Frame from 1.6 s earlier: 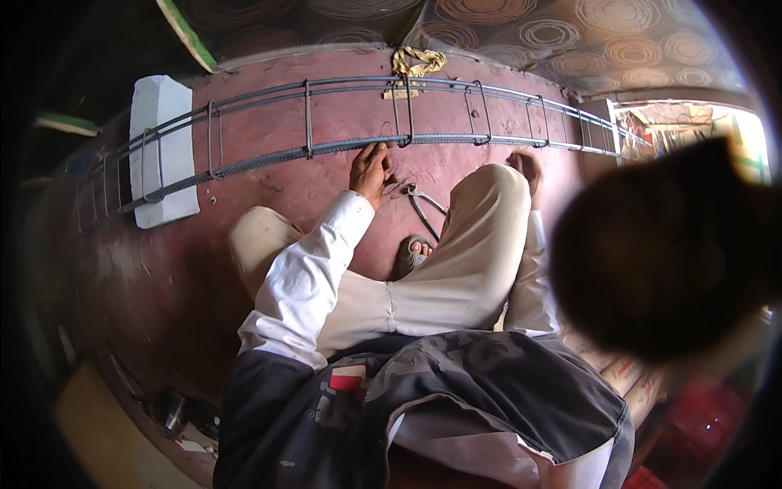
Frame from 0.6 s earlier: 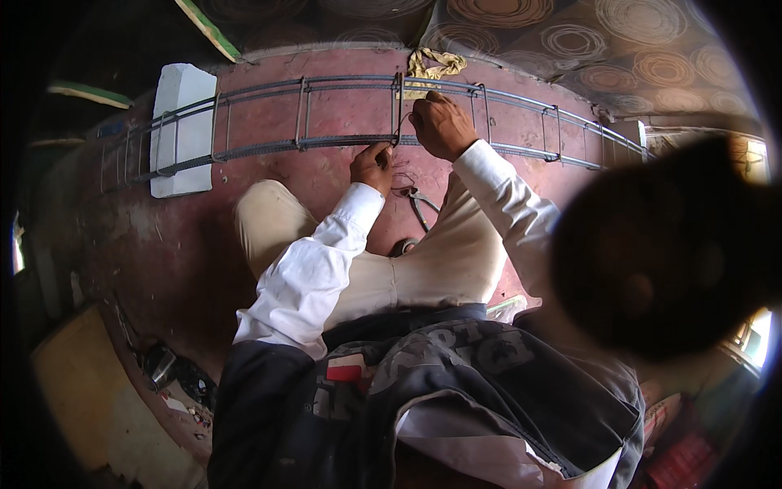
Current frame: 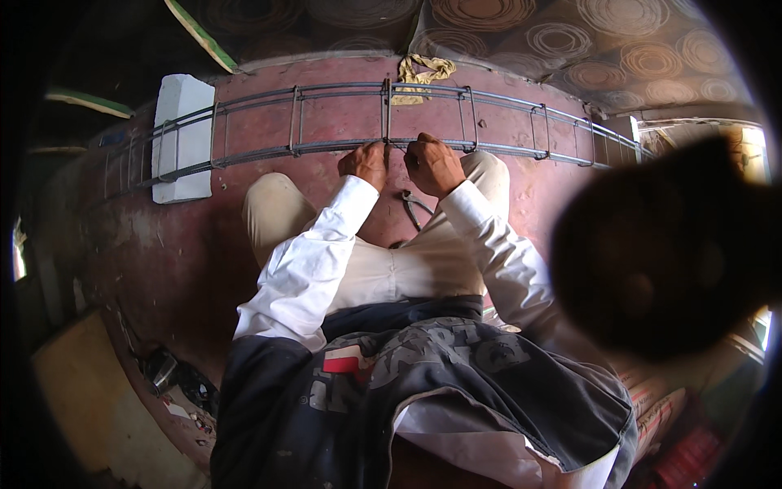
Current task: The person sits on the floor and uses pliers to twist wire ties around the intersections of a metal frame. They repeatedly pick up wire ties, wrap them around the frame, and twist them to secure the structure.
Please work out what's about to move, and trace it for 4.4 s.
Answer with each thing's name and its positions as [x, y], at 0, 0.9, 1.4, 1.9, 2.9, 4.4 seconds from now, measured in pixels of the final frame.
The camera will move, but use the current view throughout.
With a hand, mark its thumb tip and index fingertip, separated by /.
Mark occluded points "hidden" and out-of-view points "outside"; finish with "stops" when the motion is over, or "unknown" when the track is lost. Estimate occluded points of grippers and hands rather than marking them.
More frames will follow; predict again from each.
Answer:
right hand: [410, 154]/[413, 156] [401, 155]/[407, 147] [391, 153]/[399, 140] [389, 147]/[394, 139] [392, 146]/[394, 135] [397, 130]/[395, 126]

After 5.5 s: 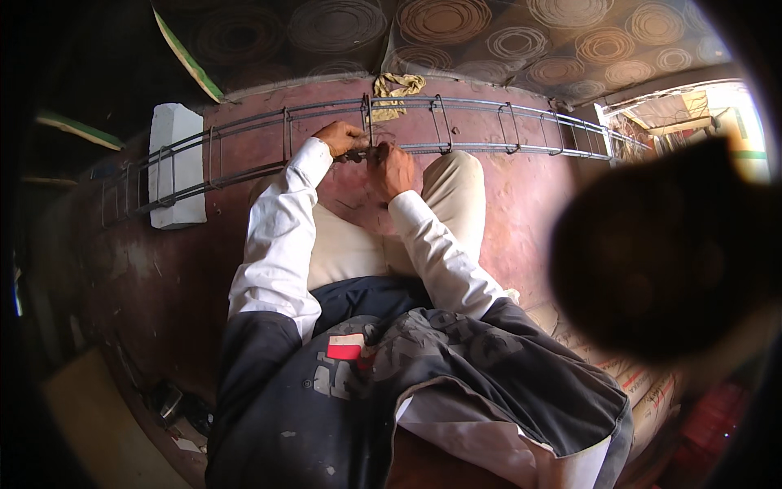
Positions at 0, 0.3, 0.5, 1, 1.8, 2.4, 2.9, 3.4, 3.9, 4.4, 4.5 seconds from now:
long-handled steel pliers: [395, 212] [395, 212] [395, 212] [395, 212] [395, 212] [395, 212] [395, 212] [429, 207] [488, 201] [418, 175] [404, 167]
thin wire tie: [371, 152] [367, 150] [383, 150] [386, 147] [365, 155] [365, 156] [367, 156] [371, 154] stops
left hand: [363, 146]/[367, 146] [376, 143]/[369, 145] [377, 146]/[369, 147] [380, 146]/[371, 144] [376, 147]/[367, 148] [377, 145]/[369, 149] [380, 146]/[367, 151] [384, 145]/[371, 150] stops
right hand: [370, 152]/[375, 155] [378, 145]/[371, 154] [396, 161]/[400, 156] [400, 160]/[401, 147] [385, 184]/[397, 154] [504, 193]/[505, 188] [447, 239]/[448, 239] [468, 239]/[465, 239] [531, 245]/[525, 248] [440, 211]/[444, 199] [430, 204]/[432, 188]

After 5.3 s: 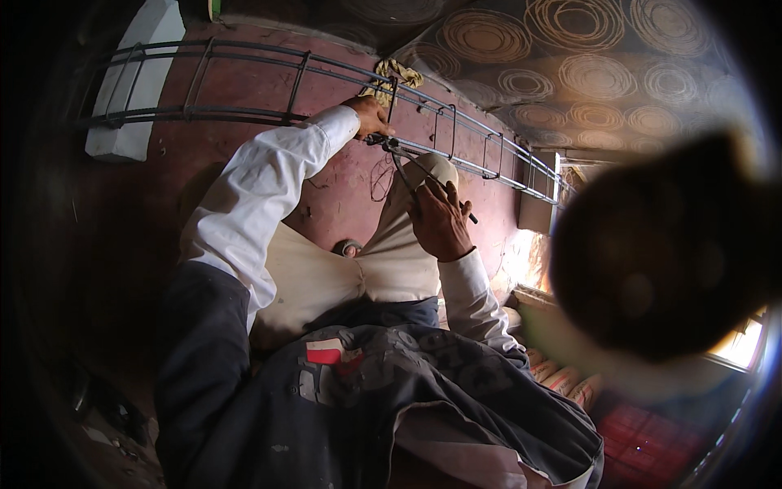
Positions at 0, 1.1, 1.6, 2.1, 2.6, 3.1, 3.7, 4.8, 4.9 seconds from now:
long-handled steel pliers: [413, 172] [405, 171] [417, 180] [414, 166] [425, 162] [419, 152] [422, 156] [425, 168] [426, 160]
left hand: [396, 133]/[381, 133] [394, 131]/[384, 129] [397, 128]/[388, 130] [396, 126]/[387, 129] [396, 126]/[386, 129] [396, 126]/[386, 129] [395, 125]/[386, 127] [391, 100]/[379, 119] [390, 100]/[379, 119]
right hand: [413, 209]/[420, 191] [415, 192]/[420, 199] [419, 201]/[428, 184] [432, 185]/[431, 186] [447, 183]/[453, 166] [443, 158]/[445, 182] [448, 170]/[454, 176] [439, 196]/[445, 168] [445, 182]/[451, 157]

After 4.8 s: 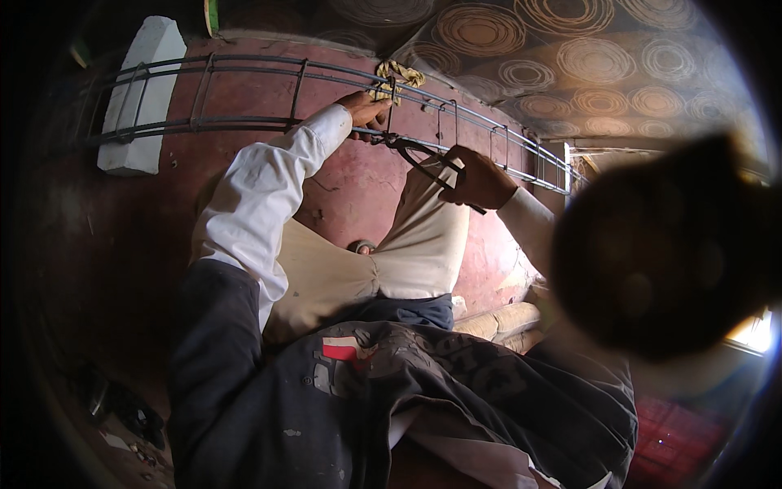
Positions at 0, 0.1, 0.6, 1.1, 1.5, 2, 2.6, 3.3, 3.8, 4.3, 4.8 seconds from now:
long-handled steel pliers: [428, 163] [428, 155] [426, 165] [420, 169] [418, 169] [412, 177] [409, 192] [411, 179] [415, 178] [417, 178] [411, 172]
left hand: [392, 100]/[384, 120] [392, 101]/[383, 120] [400, 102]/[391, 118] [394, 93]/[380, 107] [376, 167]/[367, 160] [385, 169]/[383, 174] [358, 164]/[346, 168] stops
right hand: [445, 191]/[450, 163] [450, 177]/[454, 152] [451, 181]/[446, 189] [446, 186]/[438, 192] [444, 185]/[424, 193] [434, 198]/[415, 197] [430, 205]/[415, 200] [430, 196]/[420, 197] [436, 192]/[423, 195] [441, 176]/[426, 211] [436, 178]/[430, 214]

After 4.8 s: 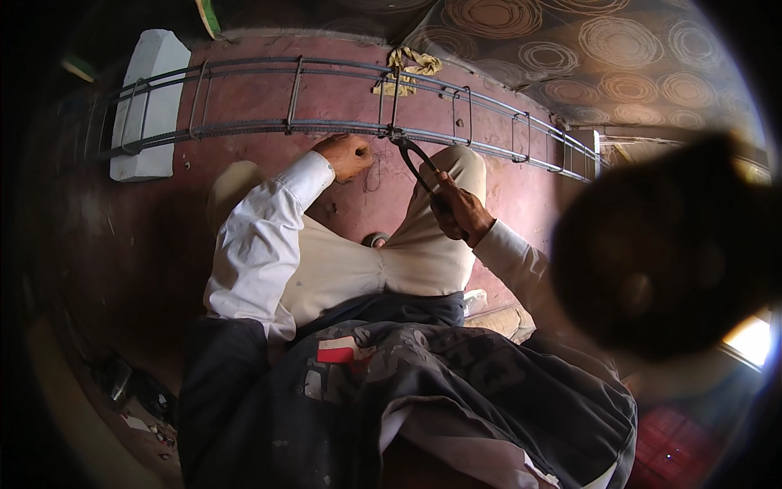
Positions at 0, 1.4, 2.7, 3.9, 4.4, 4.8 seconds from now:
long-handled steel pliers: [420, 166] hidden [465, 210] stops
thin wire tie: [371, 171] [396, 160] [416, 131] [387, 64] [378, 88] [379, 87]
left hand: [371, 159]/[361, 164] [390, 161]/[379, 158] [388, 141]/[398, 128] [343, 86]/[335, 89] [374, 74]/[374, 82] [387, 70]/[376, 81]
right hand: [447, 173]/[441, 211] [435, 173]/[426, 145] [443, 135]/[431, 140] [391, 56]/[386, 52] [388, 54]/[385, 52] [387, 54]/[385, 42]

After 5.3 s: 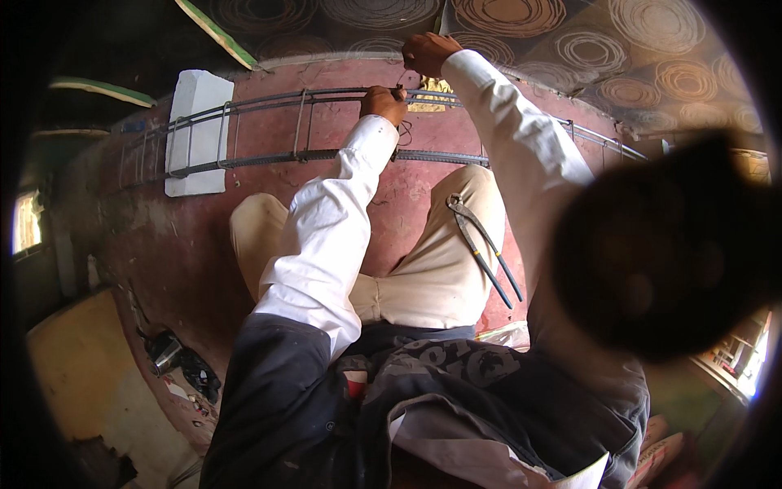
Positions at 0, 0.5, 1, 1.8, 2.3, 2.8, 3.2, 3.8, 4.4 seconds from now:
thin wire tie: [403, 103] [407, 103] [410, 108] [415, 109] [412, 113] [402, 113] [404, 110] [424, 112] [410, 109]
left hand: [398, 90]/[395, 99] [404, 87]/[393, 102] [412, 87]/[386, 94] [413, 89]/[392, 95] [412, 91]/[391, 97] [401, 89]/[391, 106] [406, 89]/[397, 108] [420, 90]/[407, 104] [406, 108]/[408, 102]
right hand: [410, 61]/[411, 60] [421, 99]/[419, 97] [417, 97]/[422, 81] [424, 85]/[418, 84] [422, 88]/[417, 85] [404, 84]/[406, 79] [415, 88]/[408, 85] [422, 89]/[430, 88] [419, 91]/[416, 85]

